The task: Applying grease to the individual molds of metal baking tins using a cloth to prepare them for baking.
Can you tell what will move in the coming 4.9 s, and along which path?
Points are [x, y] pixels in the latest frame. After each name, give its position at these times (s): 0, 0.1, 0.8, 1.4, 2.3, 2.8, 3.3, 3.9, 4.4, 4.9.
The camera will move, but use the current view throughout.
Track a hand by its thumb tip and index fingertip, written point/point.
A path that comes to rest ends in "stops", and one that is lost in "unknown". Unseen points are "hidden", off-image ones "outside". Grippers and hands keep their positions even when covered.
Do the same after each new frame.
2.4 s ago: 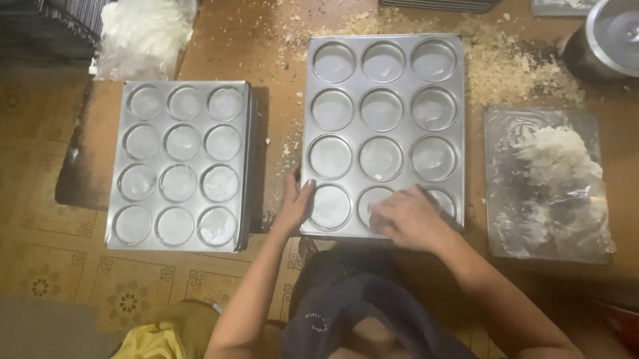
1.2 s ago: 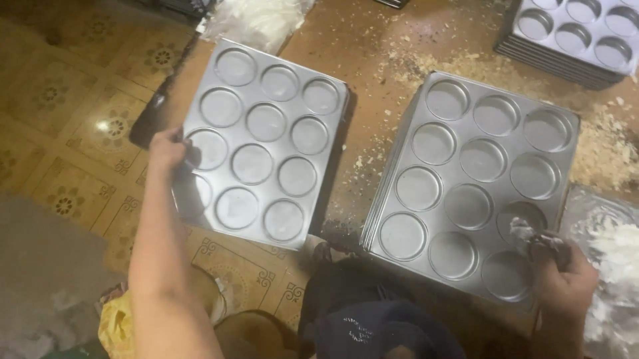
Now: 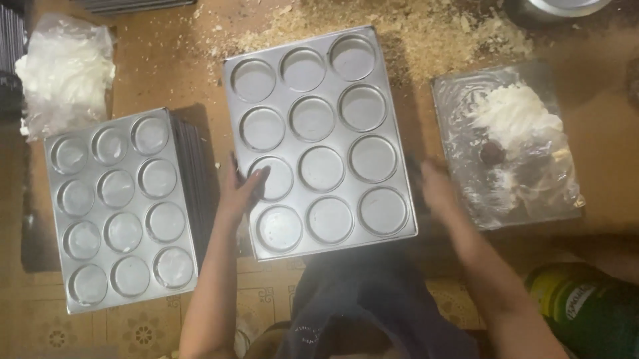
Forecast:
twelve-mold metal baking tin: [316, 143] [314, 145] [307, 147] [313, 144] [300, 143] [301, 146] [308, 144] [301, 145] [306, 145] [312, 144]
crumpled gray wiping rag: [415, 179] [426, 163] [373, 76] [384, 140] [325, 52] [254, 67] [301, 52] [215, 93] [308, 90] [355, 94]
left hand: [264, 168]/[230, 152] [261, 166]/[232, 147] [250, 168]/[226, 145] [255, 162]/[229, 141] [243, 164]/[223, 146] [244, 166]/[223, 147] [250, 164]/[227, 145] [245, 165]/[224, 146] [250, 165]/[228, 145] [255, 164]/[231, 145]
right hand: [422, 177]/[421, 172] [427, 161]/[432, 156] [381, 79]/[383, 76] [397, 136]/[402, 136] [334, 44]/[333, 42] [258, 48]/[258, 63] [305, 52]/[307, 45] [220, 87]/[219, 84] [311, 90]/[315, 92] [361, 103]/[364, 99]

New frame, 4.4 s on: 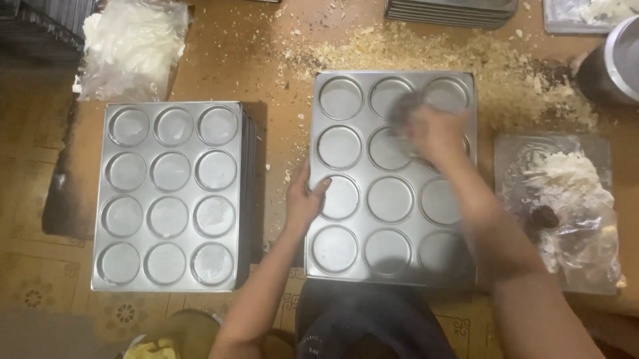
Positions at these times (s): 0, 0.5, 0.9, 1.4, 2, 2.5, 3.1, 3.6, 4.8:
crumpled gray wiping rag: [405, 120] [446, 134] [423, 160] [412, 151] [401, 182] [351, 173] [337, 170] [329, 179] [351, 210]
left hand: [329, 180]/[308, 155] [332, 180]/[310, 156] [329, 179]/[309, 155] [325, 184]/[305, 158] [330, 181]/[308, 156] [326, 181]/[304, 157] [321, 183]/[301, 158] [316, 193]/[294, 160] [320, 180]/[295, 154]
right hand: [409, 121]/[410, 123] [447, 141]/[450, 138] [425, 155]/[429, 148] [410, 147]/[418, 138] [407, 176]/[404, 166] [359, 163]/[361, 161] [354, 162]/[356, 159] [339, 174]/[338, 167] [350, 207]/[356, 207]

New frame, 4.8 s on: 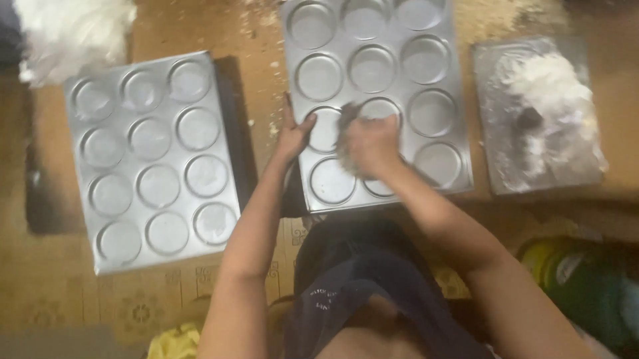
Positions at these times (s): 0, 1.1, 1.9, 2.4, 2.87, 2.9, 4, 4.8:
twelve-mold metal baking tin: [374, 94] [385, 90] [379, 88] [379, 76] outside outside [380, 88] [385, 88]
small dark greasing cloth pad: [528, 120] [528, 120] [528, 120] [528, 120] [528, 120] [528, 120] [447, 146] [433, 57]
crumpled gray wiping rag: [349, 138] [471, 136] [458, 71] [480, 100] [458, 142] [468, 143] stops
left hand: [314, 112]/[284, 93] [323, 112]/[299, 95] [315, 116]/[293, 97] [302, 95]/[287, 64] outside outside [318, 113]/[294, 102] [346, 155]/[300, 131]
right hand: [348, 138]/[354, 135] [454, 143]/[459, 137] [450, 85]/[458, 82] [452, 108]/[461, 108] [446, 142]/[447, 128] [460, 134]/[465, 121] [443, 161]/[442, 146] [433, 64]/[427, 45]

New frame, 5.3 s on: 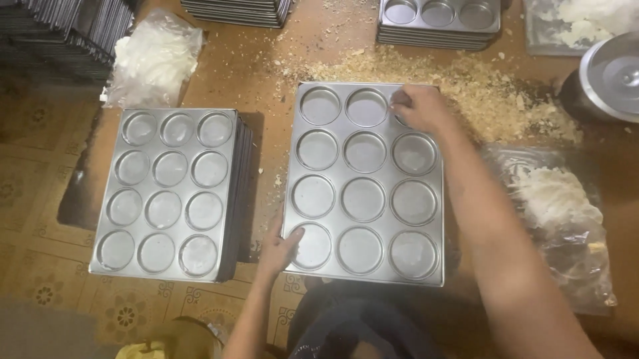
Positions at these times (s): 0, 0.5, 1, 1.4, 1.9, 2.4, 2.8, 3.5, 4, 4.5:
twelve-mold metal baking tin: [363, 176] [355, 177] [356, 176] [363, 175] [357, 172] [362, 173] [354, 180] [362, 177] [360, 174] [162, 191]
small dark greasing cloth pad: [400, 100] [353, 84] [299, 149] [378, 154] [534, 180] [360, 203] [326, 193] [360, 262] [340, 151] [377, 231]
left hand: [302, 227]/[282, 202] [295, 230]/[280, 203] [295, 230]/[282, 204] [303, 223]/[280, 210] [302, 225]/[279, 209] [294, 222]/[282, 202] [279, 229]/[279, 210] [288, 224]/[276, 205] [290, 192]/[281, 187] [82, 213]/[69, 204]
right hand: [400, 105]/[401, 97] [345, 92]/[350, 83] [302, 151]/[303, 145] [374, 162]/[379, 153] [519, 186]/[518, 180] [363, 208]/[360, 194] [322, 199]/[318, 185] [357, 266]/[355, 259] [342, 154]/[345, 142] [374, 230]/[379, 224]

